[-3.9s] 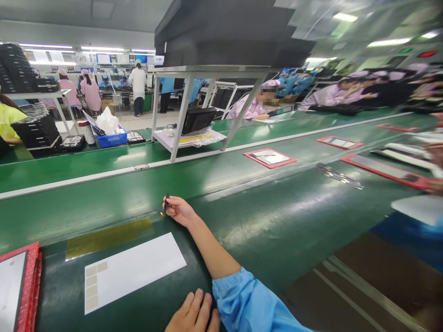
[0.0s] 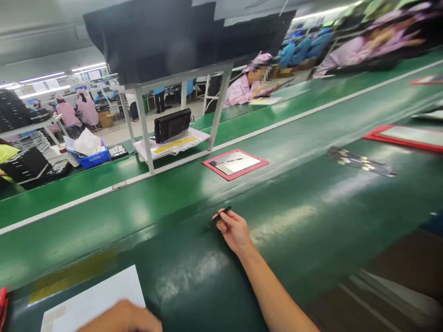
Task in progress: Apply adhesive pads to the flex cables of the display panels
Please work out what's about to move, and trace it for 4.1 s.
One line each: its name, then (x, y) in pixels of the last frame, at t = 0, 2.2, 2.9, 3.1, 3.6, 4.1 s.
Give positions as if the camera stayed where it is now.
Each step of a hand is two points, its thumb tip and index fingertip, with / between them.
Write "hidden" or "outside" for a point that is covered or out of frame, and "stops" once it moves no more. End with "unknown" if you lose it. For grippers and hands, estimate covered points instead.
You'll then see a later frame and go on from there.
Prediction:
black tweezers: (221, 215) (247, 213) (245, 232) (234, 244) (171, 257) (165, 285)
display panel on red bubble wrap: (235, 164) (224, 180) (182, 247) (157, 287) (151, 273) (155, 271)
small yellow adhesive tape piece: hidden hidden hidden hidden (165, 272) (155, 311)
left hand: (156, 298)/(162, 294) (210, 174)/(208, 178) unknown
right hand: (220, 208)/(219, 213) (248, 211)/(246, 210) (249, 235)/(245, 231) (237, 244)/(235, 243) (167, 257)/(173, 251) (158, 278)/(165, 282)

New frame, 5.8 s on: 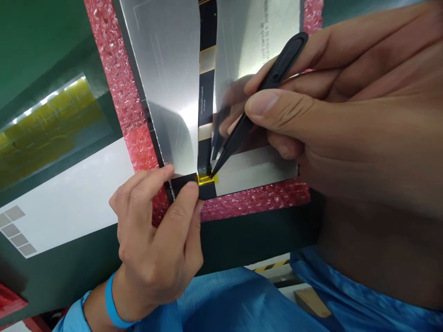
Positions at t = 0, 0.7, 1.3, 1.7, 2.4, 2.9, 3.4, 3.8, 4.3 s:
display panel on red bubble wrap: (211, 92) (211, 90) (208, 88) (206, 86) (204, 82) stops
left hand: (185, 198)/(195, 189) (183, 199)/(200, 186) (183, 200)/(197, 184) (185, 199)/(197, 183) (178, 201)/(208, 178) (193, 203)/(204, 179) (180, 207)/(187, 179) (178, 201)/(184, 181) (179, 199)/(182, 180)

